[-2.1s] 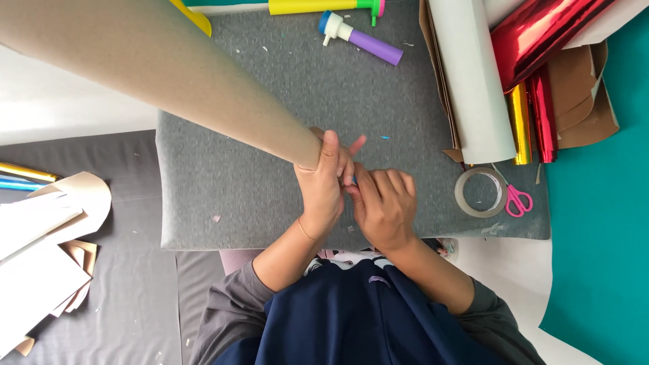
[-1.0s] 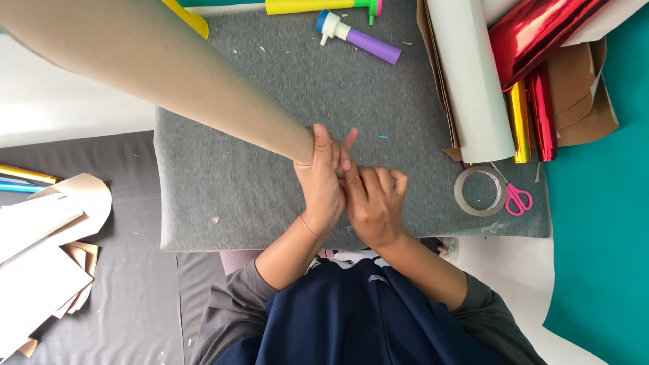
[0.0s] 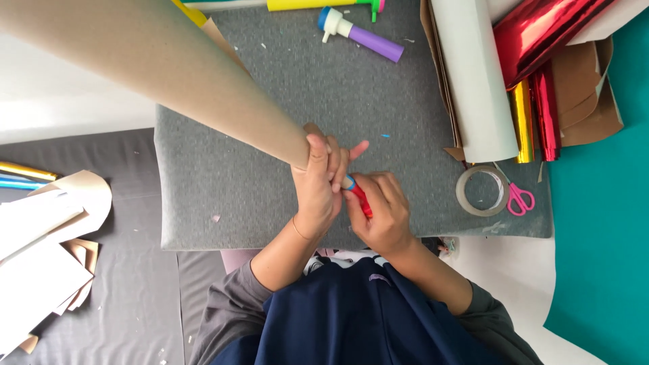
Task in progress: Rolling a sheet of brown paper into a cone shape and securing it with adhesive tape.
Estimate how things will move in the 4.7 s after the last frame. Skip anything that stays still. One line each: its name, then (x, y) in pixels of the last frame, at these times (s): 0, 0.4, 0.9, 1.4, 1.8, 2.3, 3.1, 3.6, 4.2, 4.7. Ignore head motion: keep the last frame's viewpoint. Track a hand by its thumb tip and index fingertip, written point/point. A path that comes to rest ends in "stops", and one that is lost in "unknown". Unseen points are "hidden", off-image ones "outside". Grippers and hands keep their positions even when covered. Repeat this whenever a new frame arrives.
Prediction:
brown paper cone with red mouthpiece: (182, 73) (190, 78) (199, 68) (178, 74) (243, 64) (257, 79) (431, 82) (395, 76) (396, 74) (419, 69)
left hand: (305, 136)/(323, 154) (311, 144)/(328, 161) (309, 138)/(327, 153) (309, 131)/(328, 151) (338, 139)/(343, 161) (308, 191)/(356, 186) (389, 177)/(371, 173) (355, 146)/(370, 176) (338, 144)/(376, 153) (359, 187)/(362, 176)
right hand: (346, 189)/(347, 176) (348, 191)/(347, 184) (349, 186)/(355, 173) (344, 176)/(340, 160) (350, 180)/(343, 174) (360, 204)/(349, 211) (386, 119)/(391, 101) (361, 99)/(377, 83) (372, 97)/(378, 79) (402, 75)/(405, 60)

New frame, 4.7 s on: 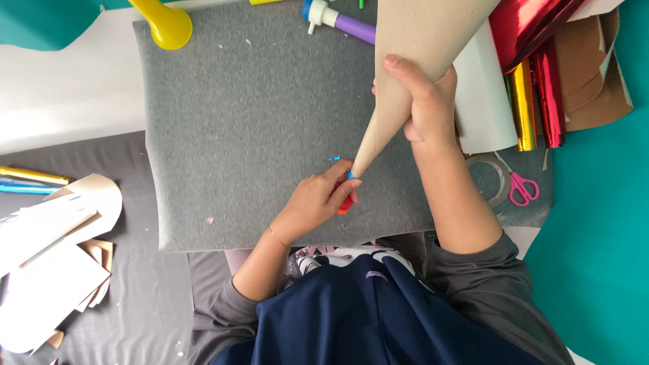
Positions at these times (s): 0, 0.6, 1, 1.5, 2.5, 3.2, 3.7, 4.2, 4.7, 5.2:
brown paper cone with red mouthpiece: (414, 56) (376, 53) (229, 51) (198, 72) (286, 49) (428, 56) (436, 60) (422, 56) (445, 94) (428, 87)
left hand: (356, 183)/(360, 171) (371, 122)/(384, 132) (288, 85)/(309, 77) (285, 112)/(308, 90) (297, 136)/(360, 86) (398, 175)/(348, 90) (396, 168)/(353, 105) (390, 158)/(356, 113) (342, 206)/(362, 203) (341, 194)/(360, 205)
right hand: (395, 63)/(399, 47) (361, 75)/(364, 57) (341, 172)/(355, 136) (347, 162)/(354, 144) (364, 167)/(347, 177) (421, 138)/(437, 77) (412, 126)/(425, 109) (426, 120)/(449, 81) (460, 146)/(534, 42) (425, 122)/(516, 53)

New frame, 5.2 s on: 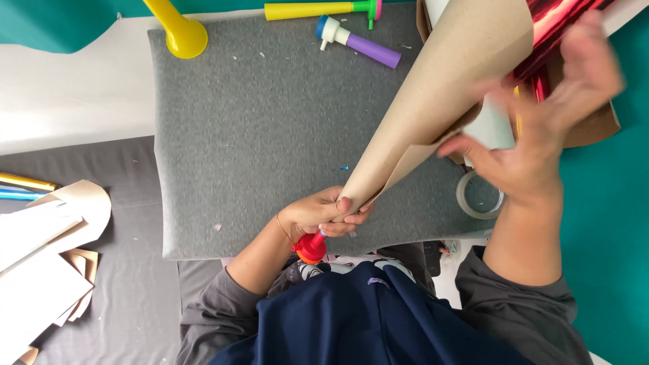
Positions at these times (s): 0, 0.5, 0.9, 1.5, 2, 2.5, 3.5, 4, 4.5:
brown paper cone with red mouthpiece: (431, 101) (438, 90) (437, 89) (440, 87) (430, 84) (352, 73) (343, 55) (295, 42) (304, 33)
roll of clear adhesive tape: (479, 195) (479, 195) (479, 195) (479, 195) (479, 195) (479, 195) (479, 195) (382, 122) (347, 115)
left hand: (347, 201)/(364, 213) (373, 204)/(373, 195) (381, 200)/(377, 202) (385, 182)/(384, 176) (380, 144)/(395, 138) (352, 106)/(364, 117) (335, 101)/(355, 104) (292, 93)/(317, 97) (297, 96)/(325, 101)
right hand: (429, 134)/(517, 72) (416, 124)/(450, 123) (421, 110)/(499, 83) (419, 100)/(418, 96) (415, 84)/(407, 75) (358, 61)/(354, 51) (472, 207)/(482, 204) (421, 125)/(409, 117) (364, 93)/(354, 95)

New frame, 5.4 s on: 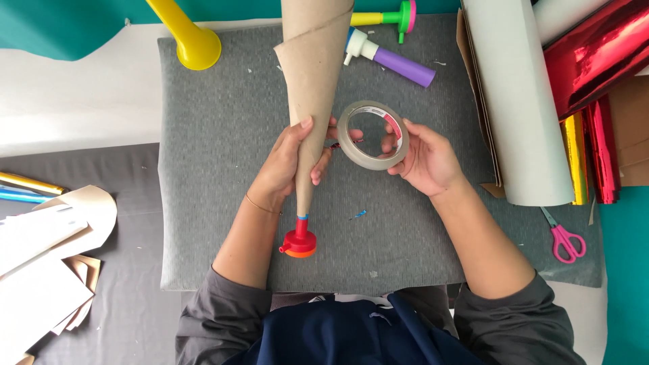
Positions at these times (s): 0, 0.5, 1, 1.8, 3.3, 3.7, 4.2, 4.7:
brown paper cone with red mouthpiece: (312, 76) (305, 77) (315, 80) (355, 84) (377, 90) (369, 86) (374, 85) (333, 85)
roll of clear adhesive tape: (372, 135) (364, 142) (367, 147) (361, 159) (361, 161) (359, 159) (361, 159) (354, 155)
left hand: (309, 117)/(333, 120) (299, 136)/(328, 131) (305, 140)/(331, 135) (348, 146)/(337, 127) (353, 163)/(334, 141) (353, 160)/(333, 140) (353, 159)/(334, 139) (341, 135)/(332, 126)
right hand: (412, 120)/(392, 128) (404, 131)/(390, 125) (410, 131)/(397, 126) (362, 165)/(357, 148) (351, 180)/(351, 186) (347, 175)/(345, 180) (345, 180)/(348, 183) (367, 161)/(369, 152)

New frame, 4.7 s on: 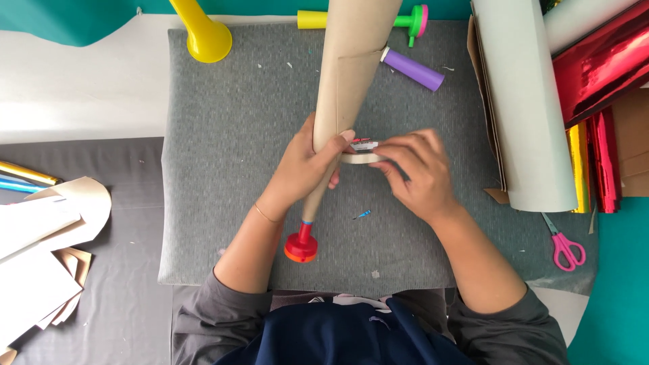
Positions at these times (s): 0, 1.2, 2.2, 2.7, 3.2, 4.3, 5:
brown paper cone with red mouthpiece: (345, 81) (370, 81) (373, 82) (370, 80) (377, 80) (367, 78) (371, 78)
left hand: (350, 131)/(340, 123) (364, 143)/(343, 128) (366, 146)/(341, 128) (363, 144)/(338, 129) stops
right hand: (373, 159)/(376, 151) (375, 158)/(375, 147) (373, 160)/(374, 153) (371, 159)/(364, 161) (368, 162)/(362, 168) stops

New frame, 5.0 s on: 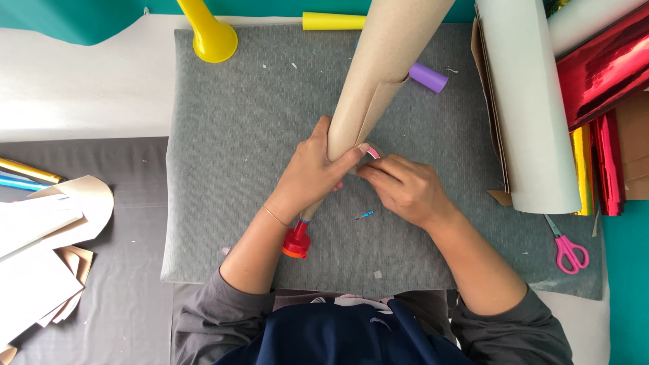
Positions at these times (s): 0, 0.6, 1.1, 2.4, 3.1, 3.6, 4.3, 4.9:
brown paper cone with red mouthpiece: (373, 81) (351, 79) (352, 80) (418, 90) (344, 79) (346, 79) (370, 89) (385, 79)
roll of clear adhesive tape: (367, 157) (357, 154) (362, 148) (342, 141) (362, 153) (364, 160) (365, 170) (388, 167)
left hand: (363, 147)/(339, 131) (353, 135)/(333, 124) (360, 136)/(344, 127) (390, 172)/(360, 144) (350, 134)/(334, 124) (350, 134)/(335, 125) (360, 145)/(347, 136) (368, 157)/(340, 137)
right hand: (365, 167)/(361, 172) (365, 162)/(368, 160) (378, 149)/(378, 150) (377, 156)/(388, 147) (400, 150)/(399, 152) (384, 168)/(377, 152) (374, 176)/(371, 173) (388, 151)/(388, 151)

